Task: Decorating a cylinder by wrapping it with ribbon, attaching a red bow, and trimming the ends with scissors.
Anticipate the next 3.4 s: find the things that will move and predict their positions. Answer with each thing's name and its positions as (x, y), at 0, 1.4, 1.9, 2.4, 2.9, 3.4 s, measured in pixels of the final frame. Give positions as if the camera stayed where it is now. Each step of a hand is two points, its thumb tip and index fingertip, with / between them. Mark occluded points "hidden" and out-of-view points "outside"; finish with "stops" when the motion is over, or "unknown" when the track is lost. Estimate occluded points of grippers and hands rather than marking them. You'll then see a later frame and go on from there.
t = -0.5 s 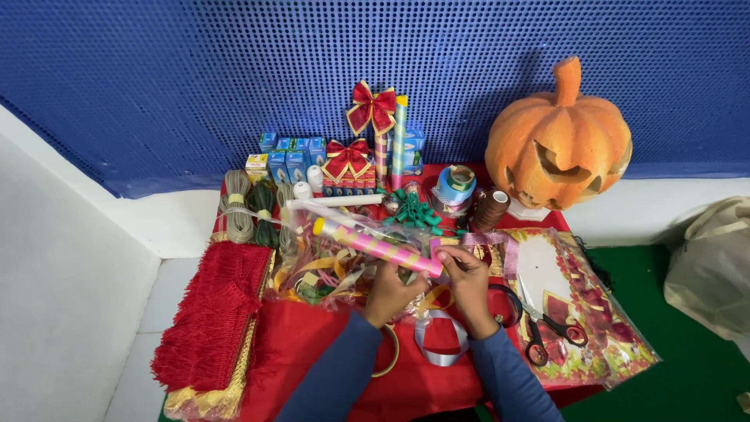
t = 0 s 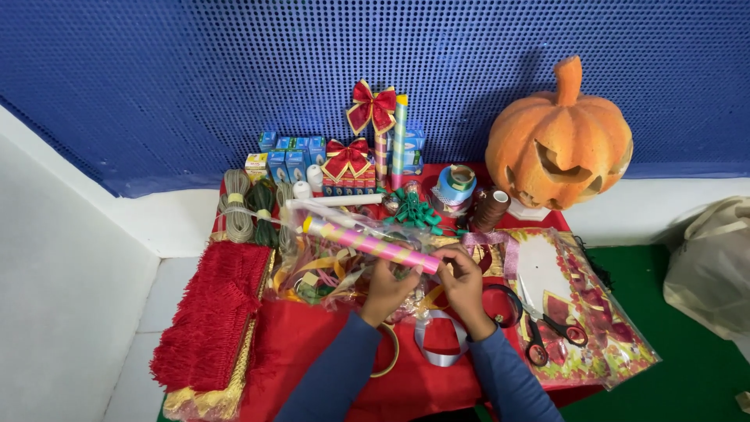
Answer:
pink cylinder with gold stripes and yellow cap: (373, 245) (364, 247) (359, 247) stops
short pink ribbon: (434, 264) (424, 264) (421, 271) stops
left hand: (422, 270)/(412, 251) (415, 257)/(406, 247) (411, 254)/(400, 242) (410, 251)/(395, 244) (412, 249)/(397, 246) (405, 248)/(398, 257)
right hand: (433, 259)/(433, 253) (425, 259)/(426, 256) (420, 265)/(421, 263) (420, 268)/(419, 266) stops

